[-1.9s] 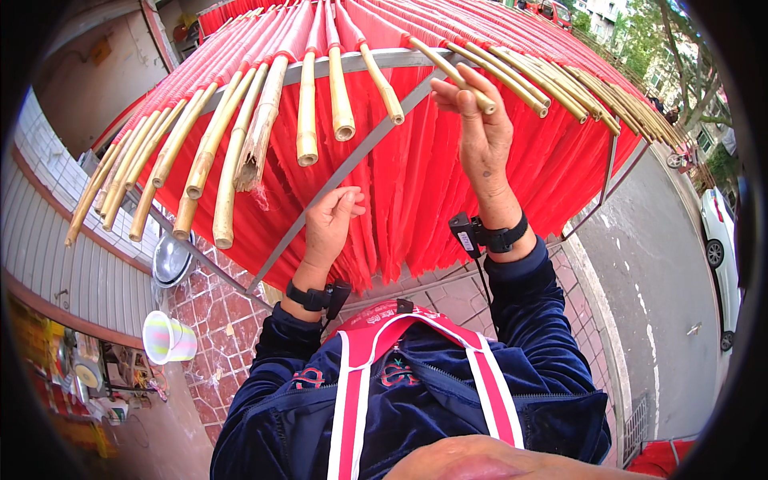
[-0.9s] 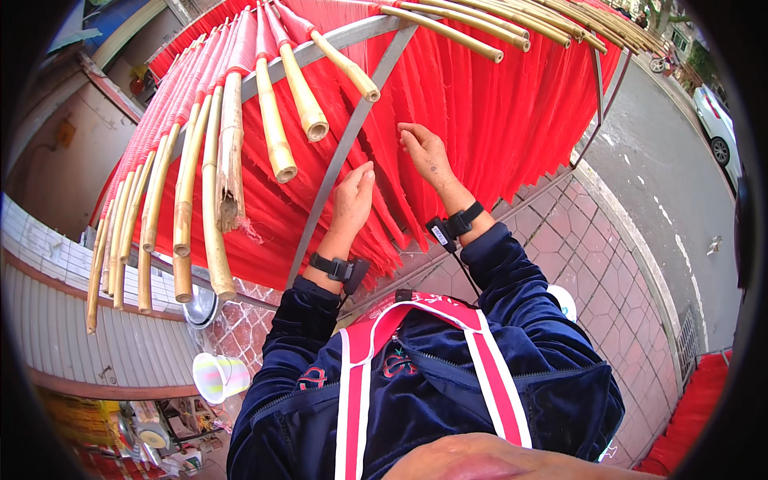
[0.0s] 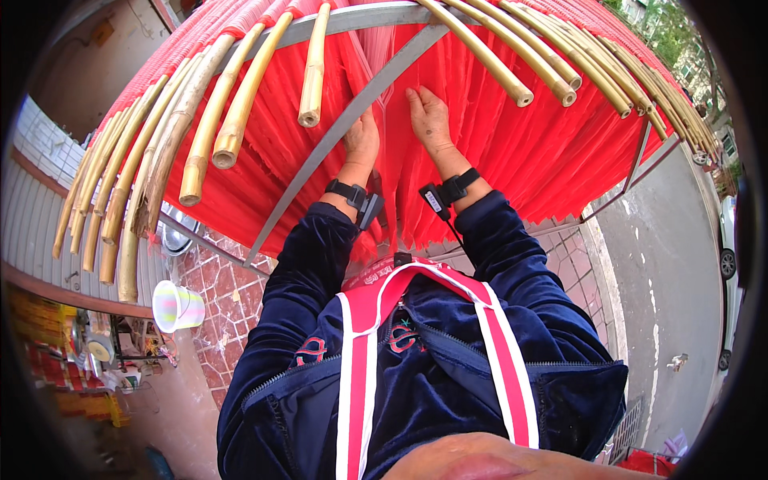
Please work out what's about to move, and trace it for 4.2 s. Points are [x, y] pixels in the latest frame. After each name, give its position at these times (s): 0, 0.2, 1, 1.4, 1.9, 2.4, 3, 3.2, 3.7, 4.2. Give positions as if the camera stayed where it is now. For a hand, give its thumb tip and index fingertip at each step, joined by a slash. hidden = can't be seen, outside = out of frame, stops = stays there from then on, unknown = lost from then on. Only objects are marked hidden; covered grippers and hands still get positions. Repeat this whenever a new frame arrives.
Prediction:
red fabric sheet with loose white threads: [386, 102] [402, 108] [385, 123] [392, 131] [391, 135] [382, 144] [382, 142] [387, 146] [381, 176] [384, 166]
left hand: [367, 98]/[364, 94] [360, 102]/[356, 101] [363, 146]/[360, 155] [332, 147]/[327, 147] [323, 162]/[313, 156] [345, 175]/[343, 181] [341, 178]/[343, 178] [326, 180]/[329, 182] [319, 185]/[320, 191] [349, 192]/[348, 196]
right hand: [409, 91]/[409, 95] [440, 84]/[437, 85] [406, 133]/[408, 133] [445, 129]/[440, 129] [465, 141]/[459, 143] [420, 157]/[422, 161] [420, 153]/[415, 154] [443, 149]/[439, 146] [456, 151]/[454, 150] [431, 158]/[432, 159]

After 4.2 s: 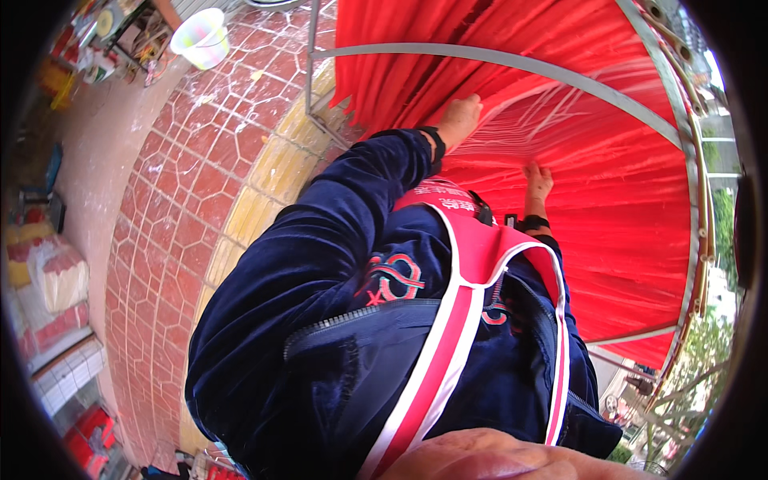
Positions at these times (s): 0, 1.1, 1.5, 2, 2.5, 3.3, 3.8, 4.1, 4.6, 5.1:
red fabric sheet with loose white threads: [528, 126] [487, 95] [485, 90] [489, 101] [487, 94] [486, 109] [490, 110] [487, 101] [482, 105] [492, 94]
pink plastic stool: hidden [398, 325] [382, 319] [349, 303] [322, 293] [341, 276] [338, 259] [371, 203] [397, 202] [397, 202]
left hand: [481, 105]/[474, 107] [480, 86]/[470, 84] [481, 81]/[472, 79] [491, 97]/[482, 95] [476, 95]/[468, 93] [484, 103]/[477, 105] [485, 104]/[478, 107] [476, 99]/[470, 102] [474, 98]/[467, 99] [469, 105]/[464, 104]
right hand: [533, 161]/[532, 163] [397, 328]/[406, 336] [405, 333]/[409, 338] [354, 323]/[352, 328] [320, 320]/[315, 324] [307, 257]/[298, 260] [301, 243]/[292, 247] [340, 212]/[331, 215] [353, 171]/[344, 173] [360, 267]/[353, 271]

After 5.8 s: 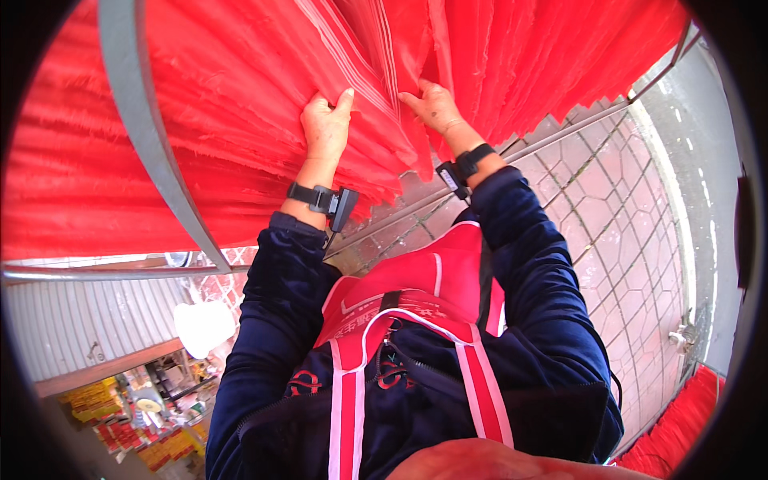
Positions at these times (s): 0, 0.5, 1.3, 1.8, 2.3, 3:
red fabric sheet with loose white threads: [372, 66] [385, 65] [387, 88] [388, 98] [388, 119] [376, 111]
left hand: [351, 91]/[348, 93] [345, 120]/[348, 124] [282, 163]/[290, 166] [307, 164]/[313, 168] [352, 147]/[347, 149] [381, 157]/[378, 167]
right hand: [402, 96]/[410, 89] [433, 100]/[429, 97] [496, 85]/[488, 82] [478, 93]/[471, 94] [422, 128]/[437, 123] [406, 153]/[406, 153]

